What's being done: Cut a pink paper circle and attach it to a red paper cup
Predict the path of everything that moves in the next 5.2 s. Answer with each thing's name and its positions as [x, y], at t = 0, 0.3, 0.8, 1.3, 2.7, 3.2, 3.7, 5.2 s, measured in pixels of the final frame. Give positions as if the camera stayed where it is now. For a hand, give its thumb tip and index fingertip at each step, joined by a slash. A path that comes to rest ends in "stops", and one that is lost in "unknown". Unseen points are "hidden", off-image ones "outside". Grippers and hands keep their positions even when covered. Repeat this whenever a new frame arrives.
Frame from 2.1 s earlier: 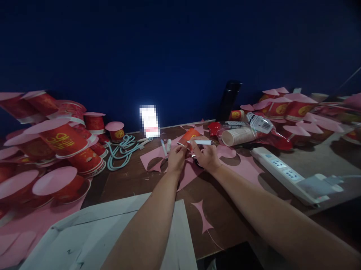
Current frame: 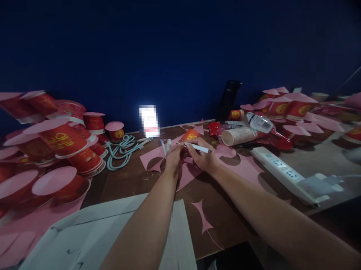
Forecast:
left hand: [184, 143]/[180, 140] [183, 142]/[182, 142] [184, 142]/[184, 143] [184, 142]/[184, 143] [185, 143]/[187, 146] unknown

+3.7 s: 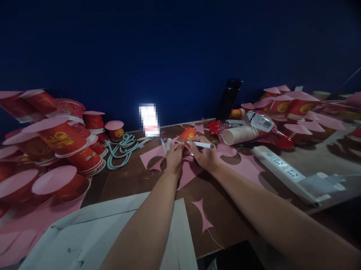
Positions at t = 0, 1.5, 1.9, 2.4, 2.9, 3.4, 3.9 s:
right hand: [191, 142]/[190, 142] [191, 142]/[190, 143] [189, 143]/[187, 142] [189, 142]/[187, 141] [196, 138]/[194, 132] [192, 141]/[188, 137] [191, 141]/[187, 137]

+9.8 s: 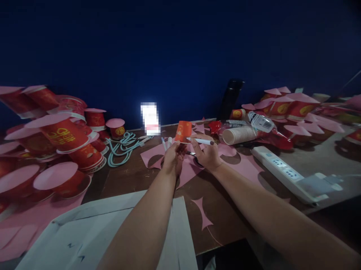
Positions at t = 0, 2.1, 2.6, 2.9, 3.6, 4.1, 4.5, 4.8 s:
white marker pen: [201, 141] [197, 125] [199, 125] [194, 127] [190, 127] stops
right hand: [193, 141]/[190, 138] [192, 120]/[190, 121] [193, 121]/[191, 121] [190, 123]/[187, 123] [185, 126]/[182, 120] stops

